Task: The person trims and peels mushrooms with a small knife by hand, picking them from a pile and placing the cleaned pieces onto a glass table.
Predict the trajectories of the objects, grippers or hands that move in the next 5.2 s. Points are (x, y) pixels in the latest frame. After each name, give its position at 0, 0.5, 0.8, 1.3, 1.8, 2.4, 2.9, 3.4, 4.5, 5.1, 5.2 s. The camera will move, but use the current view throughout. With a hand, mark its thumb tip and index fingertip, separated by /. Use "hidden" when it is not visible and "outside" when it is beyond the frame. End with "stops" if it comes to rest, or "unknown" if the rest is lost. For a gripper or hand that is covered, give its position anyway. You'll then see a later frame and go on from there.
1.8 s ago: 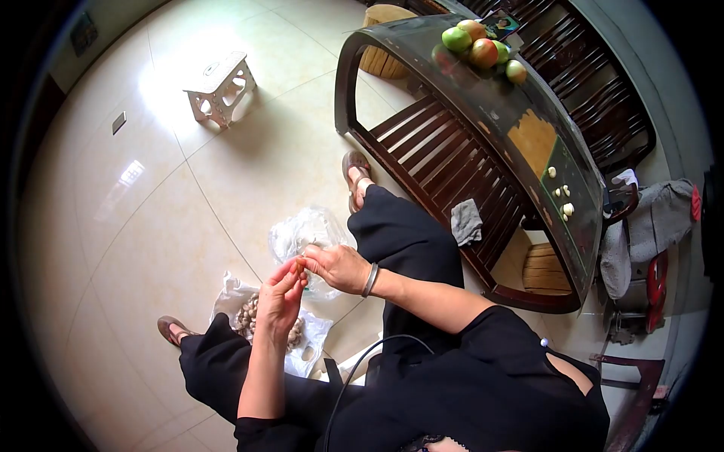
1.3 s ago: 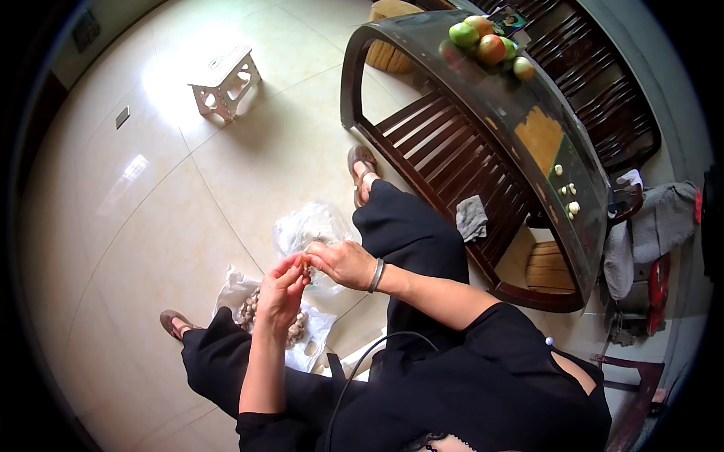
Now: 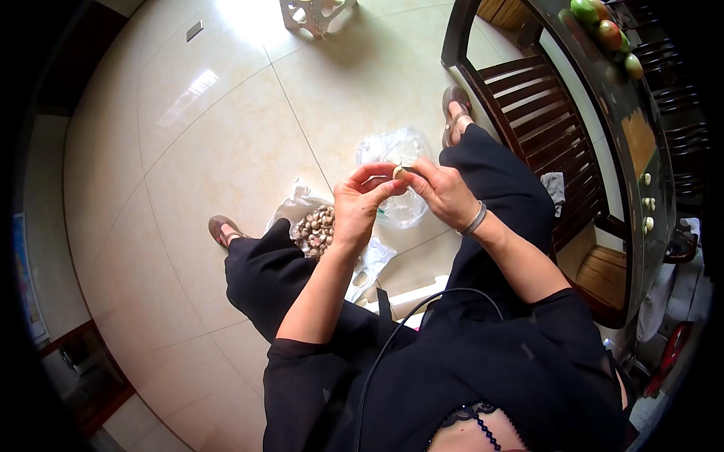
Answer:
right hand: (408, 178)/(412, 176) (409, 180)/(412, 180) (408, 179)/(408, 183) (407, 181)/(409, 183) (404, 185)/(410, 183) (399, 199)/(413, 180) (409, 180)/(413, 170) (408, 185)/(410, 174) stops

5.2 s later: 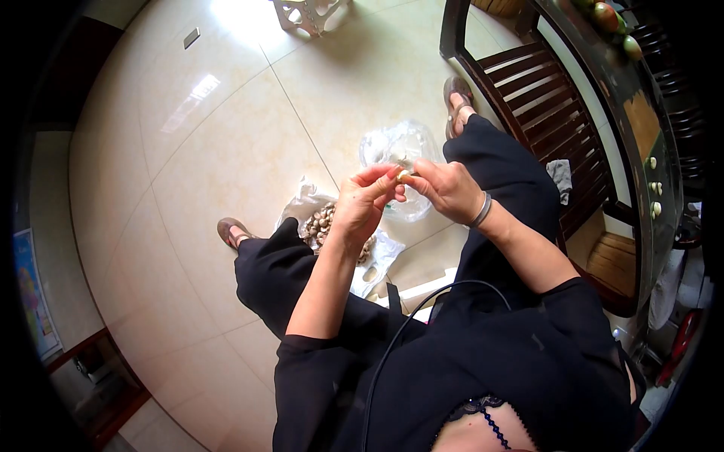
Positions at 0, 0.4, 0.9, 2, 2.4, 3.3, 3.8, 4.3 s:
small pale garlic clove: (403, 175) (404, 174) (397, 170) (401, 171) (399, 174) (375, 162) (385, 158) (392, 159)
small black-handled knife: (411, 168) (411, 175) (410, 184) hidden hidden hidden (419, 171) (429, 164)
left hand: (392, 172)/(399, 170) (397, 177)/(407, 171) (385, 171)/(392, 162) (389, 178)/(393, 169) (389, 175)/(393, 166) (365, 164)/(368, 153) (374, 165)/(377, 150) (384, 169)/(384, 154)
right hand: (410, 181)/(421, 179) (409, 181)/(419, 177) (399, 194)/(415, 183) (407, 177)/(418, 171) (406, 177)/(422, 177) (406, 180)/(420, 178) (415, 178)/(421, 169) (413, 177)/(411, 173)

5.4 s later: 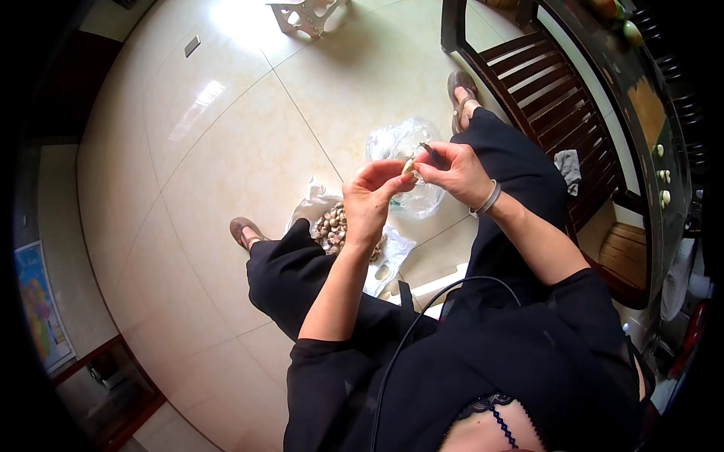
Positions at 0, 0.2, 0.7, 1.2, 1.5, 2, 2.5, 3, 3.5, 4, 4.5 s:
small black-handled knife: (437, 158) (439, 158) (445, 170) (451, 165) (445, 158) (431, 161) (432, 155) (441, 154) (446, 156) (438, 159) (434, 156)
right hand: (418, 168)/(419, 164) (420, 168)/(420, 167) (422, 158)/(420, 163) (426, 152)/(424, 154) (419, 159)/(420, 155) (415, 164)/(421, 159) (420, 156)/(424, 154) (419, 158)/(432, 156) (419, 160)/(415, 149) (415, 167)/(419, 162) (416, 160)/(422, 154)

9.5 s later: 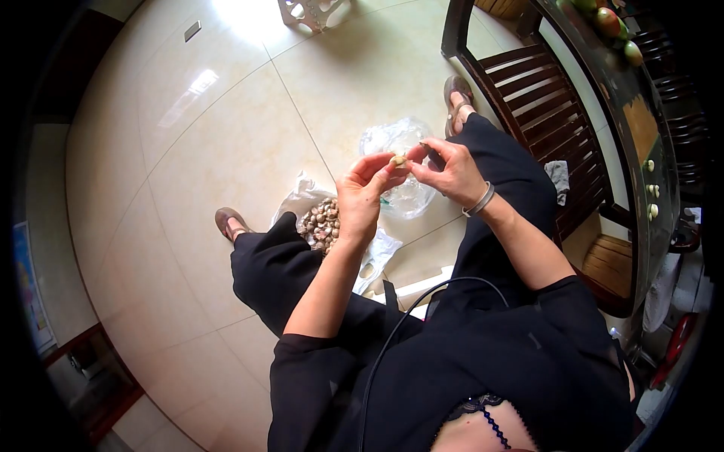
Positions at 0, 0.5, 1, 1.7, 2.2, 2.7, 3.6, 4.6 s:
small pale garlic clove: (398, 160) (401, 163) (397, 161) (395, 170) (389, 177) (391, 179) (393, 169) (397, 171)
small black-handled knife: (436, 158) (435, 160) (434, 154) (431, 173) (421, 176) (413, 180) (422, 160) (440, 165)
left hand: (390, 165)/(393, 155) (391, 167)/(394, 159) (384, 164)/(391, 160) (393, 177)/(390, 166) (389, 185)/(386, 174) (385, 182)/(386, 175) (382, 177)/(383, 164) (394, 182)/(390, 166)
right hand: (413, 162)/(415, 154) (414, 165)/(415, 159) (423, 154)/(420, 145) (409, 177)/(405, 159) (408, 187)/(401, 176) (409, 180)/(409, 170) (411, 170)/(417, 162) (410, 170)/(407, 165)

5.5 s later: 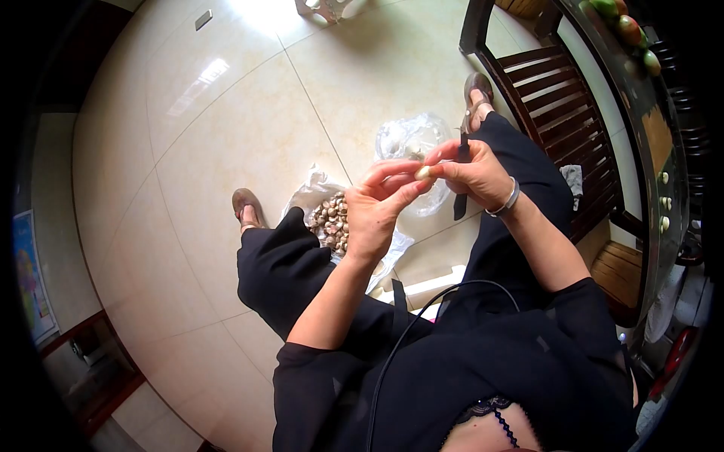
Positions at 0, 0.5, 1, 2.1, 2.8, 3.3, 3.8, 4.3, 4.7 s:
left hand: (419, 184)/(419, 164) (412, 178)/(415, 163) (411, 177)/(411, 161) (406, 174)/(412, 163) (418, 179)/(419, 167) (415, 177)/(416, 167) stops

